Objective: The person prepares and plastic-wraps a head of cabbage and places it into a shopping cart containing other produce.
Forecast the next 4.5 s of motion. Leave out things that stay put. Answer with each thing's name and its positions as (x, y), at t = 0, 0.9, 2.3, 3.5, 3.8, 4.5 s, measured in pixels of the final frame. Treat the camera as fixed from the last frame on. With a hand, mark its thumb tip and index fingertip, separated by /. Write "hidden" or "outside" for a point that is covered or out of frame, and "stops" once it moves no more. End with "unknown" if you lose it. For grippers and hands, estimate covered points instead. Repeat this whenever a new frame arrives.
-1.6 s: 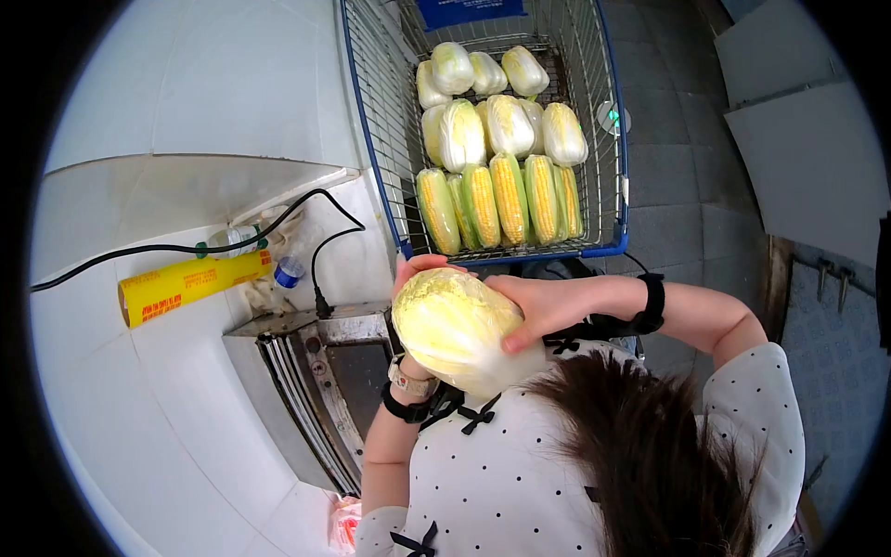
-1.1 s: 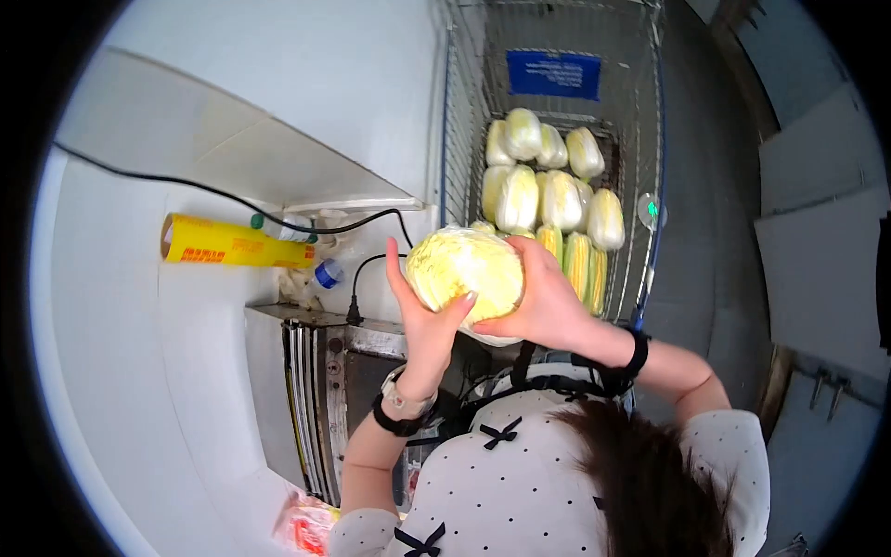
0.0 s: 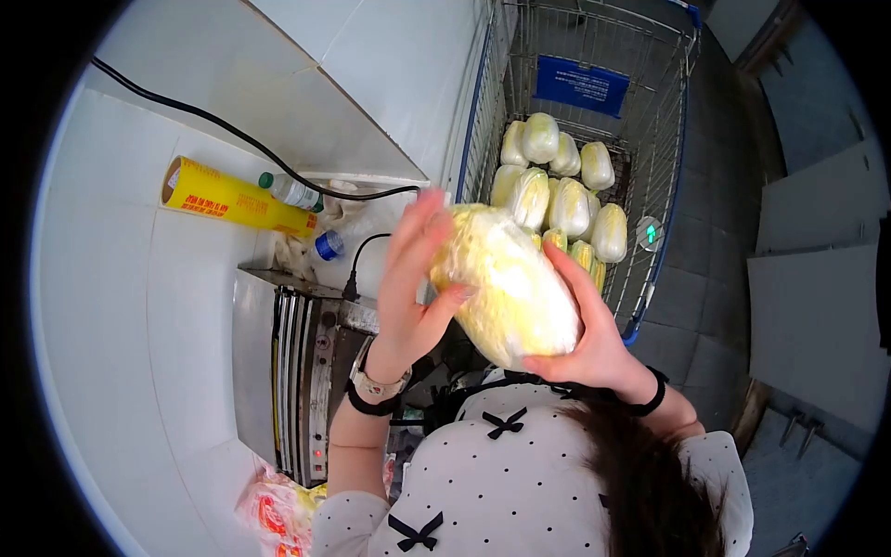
plastic-wrapped napa cabbage: (504, 287) (514, 268) (585, 148) (540, 282) (540, 282) hidden
left hand: (470, 286)/(445, 213) (438, 211)/(485, 209) (464, 261)/(467, 255) outside outside outside
right hand: (526, 362)/(545, 245) (563, 255)/(522, 246) (566, 134)/(592, 127) outside outside (465, 550)/(459, 547)

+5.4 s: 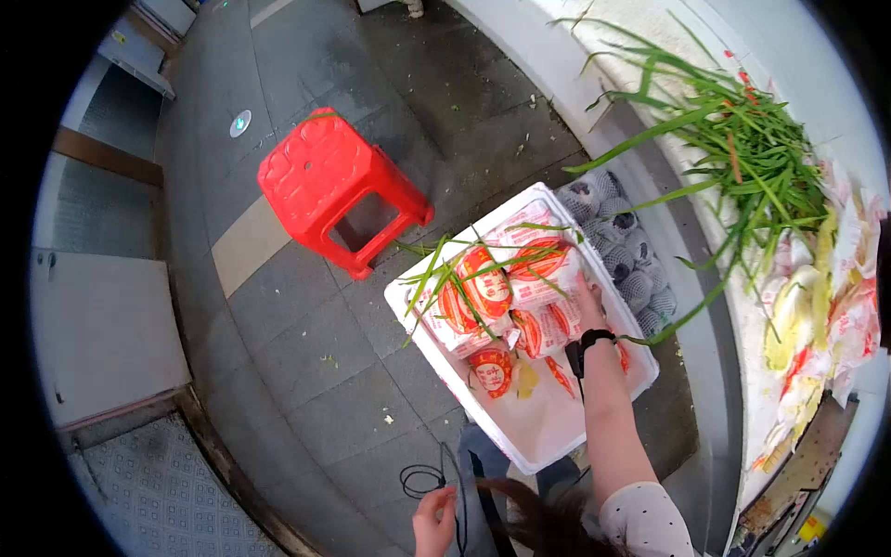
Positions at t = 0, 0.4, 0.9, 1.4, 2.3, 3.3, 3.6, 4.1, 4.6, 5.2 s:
napa cabbage head: (557, 290) (556, 290) (572, 318) outside hidden hidden hidden hidden hidden hidden
red-and-white printed wrapper: (557, 290) (556, 290) (572, 318) outside hidden hidden hidden hidden hidden hidden
left hand: (450, 500)/(452, 491) (461, 493)/(462, 484) (495, 491)/(495, 479) outside unknown
right hand: (579, 271)/(587, 277) (568, 265)/(572, 267) (583, 323)/(608, 320) outside/(723, 548) unknown

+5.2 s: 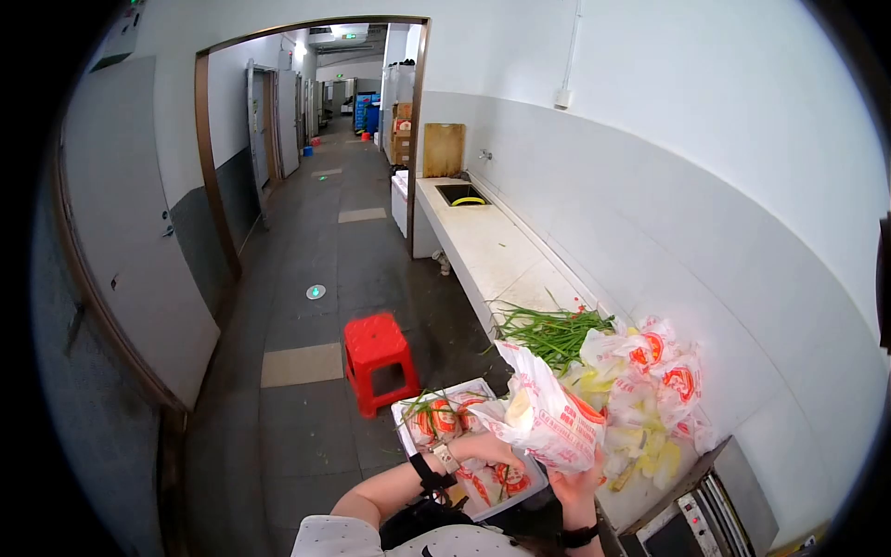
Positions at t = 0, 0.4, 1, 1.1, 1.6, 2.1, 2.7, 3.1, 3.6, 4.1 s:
napa cabbage head: (553, 422) (509, 407) (493, 431) (486, 432) (484, 436) (482, 428) (462, 400) (485, 401) (473, 407) (463, 416)
red-and-white printed wrapper: (547, 416) (510, 395) (495, 434) (490, 434) (494, 439) (492, 427) (471, 400) (500, 399) (503, 414) (502, 414)
left hand: (509, 468)/(519, 455) (498, 433)/(495, 388) (476, 451)/(484, 390) (474, 451)/(481, 389) (467, 446)/(473, 399) (472, 426)/(472, 394) (434, 388)/(450, 381) (473, 408)/(459, 377) (431, 388)/(461, 379) (437, 404)/(468, 403)
right hand: (602, 442)/(576, 423) (550, 432)/(526, 420) (527, 387)/(529, 370) (527, 393)/(534, 382) (557, 412)/(555, 402) (507, 450)/(525, 449) (531, 477)/(537, 479) (513, 436)/(547, 406) (560, 413)/(566, 421) (592, 402)/(594, 395)

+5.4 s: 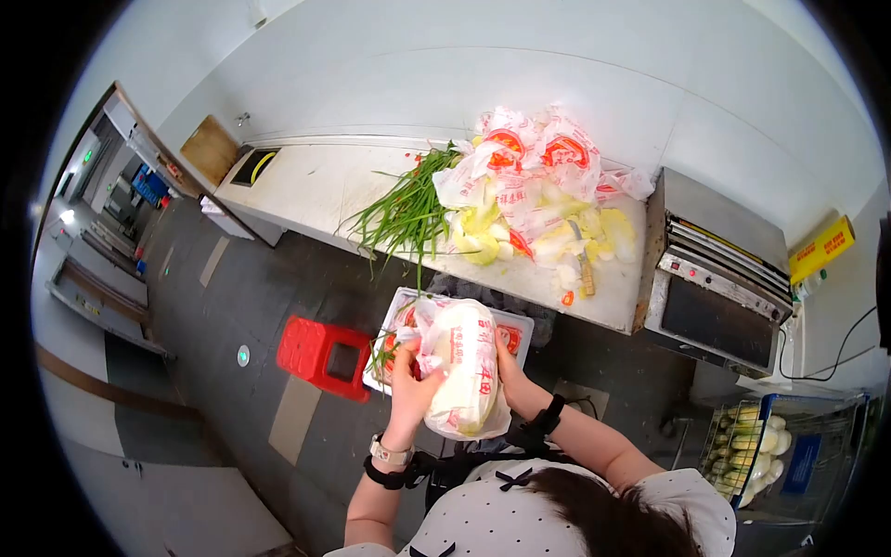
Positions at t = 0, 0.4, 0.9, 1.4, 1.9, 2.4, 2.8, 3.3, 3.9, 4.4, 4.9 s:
napa cabbage head: (464, 368) (511, 350) (656, 277) (683, 237) (664, 197) (674, 164) (627, 158) (591, 181) (555, 177) (543, 179) (527, 186)
red-and-white printed wrapper: (457, 365) (492, 356) (642, 301) (565, 242) (506, 138) (521, 124) stops
left hand: (448, 368)/(426, 341) (500, 363)/(487, 353) (626, 335)/(617, 314) (534, 219)/(531, 208) (485, 110)/(476, 102) (620, 192)/(635, 153) (623, 191)/(608, 156) (544, 177)/(588, 177) (547, 196)/(532, 183) (541, 197)/(523, 184) (514, 187)/(516, 181)
right hand: (494, 329)/(468, 338) (539, 325)/(510, 324) (689, 284)/(651, 267) (705, 236)/(682, 214) (707, 212)/(681, 194) (710, 185)/(693, 172) (688, 164)/(652, 153) (619, 224)/(628, 190) (580, 195)/(598, 169) (572, 193)/(586, 168) (594, 191)/(611, 170)

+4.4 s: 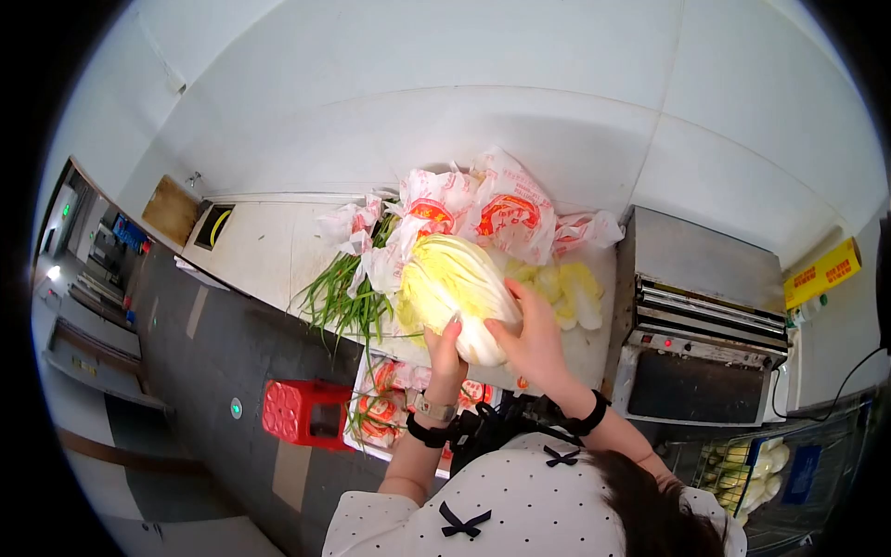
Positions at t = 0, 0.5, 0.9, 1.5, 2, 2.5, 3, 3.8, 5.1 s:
napa cabbage head: (458, 298) (446, 296) (390, 304) (379, 324) (444, 293) (510, 292) (503, 296) (519, 303) (448, 311)
large outer cabbage leaf: hidden (526, 266) (535, 311) (470, 174) (442, 198) stops
left hand: (458, 320)/(442, 292) (425, 308)/(435, 286) (353, 326)/(369, 292) (342, 339)/(360, 312) (409, 304)/(415, 284) (497, 284)/(495, 230) (490, 294)/(459, 232) (489, 304)/(498, 292) (414, 336)/(470, 286)
right hand: (491, 324)/(511, 281) (523, 313)/(547, 277) (531, 325)/(535, 309) (494, 193)/(491, 169) (469, 323)/(482, 276) (522, 326)/(522, 286) (513, 333)/(527, 289) (559, 305)/(519, 297) (508, 377)/(537, 315)

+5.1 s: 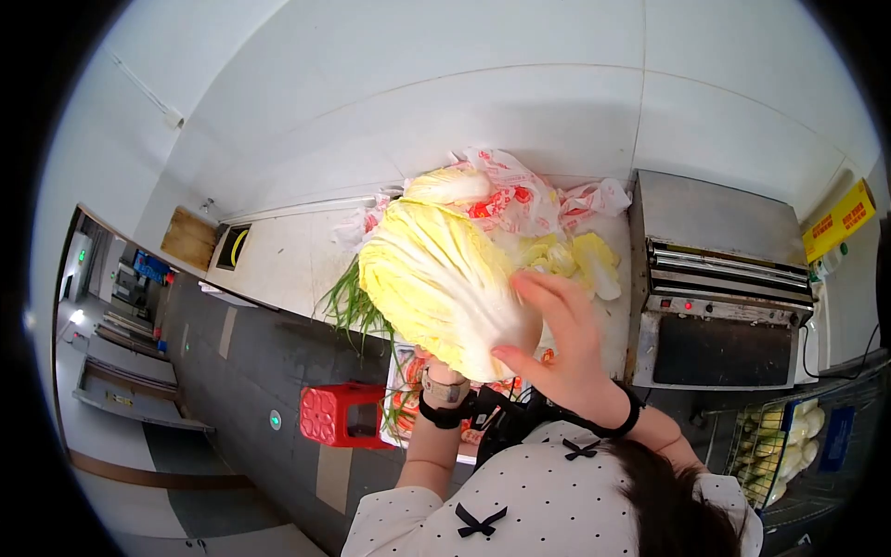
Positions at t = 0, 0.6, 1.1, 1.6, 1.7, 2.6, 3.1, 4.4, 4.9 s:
napa cabbage head: (445, 290) (436, 296) (465, 293) (448, 311) (447, 315) (464, 311) (482, 309) (486, 314) (487, 317)
left hand: (412, 315)/(468, 264) (407, 314)/(449, 269) (445, 334)/(454, 297) (421, 351)/(440, 295) (423, 351)/(440, 299) (433, 345)/(469, 312) (448, 333)/(478, 311) (448, 331)/(476, 307) (456, 331)/(483, 307)
right hand: (504, 347)/(523, 279) (497, 321)/(510, 287) (498, 307)/(508, 277) (479, 308)/(476, 287) (476, 310)/(473, 292) (491, 325)/(496, 306) (509, 319)/(504, 308) (521, 328)/(508, 308) (514, 318)/(507, 312)

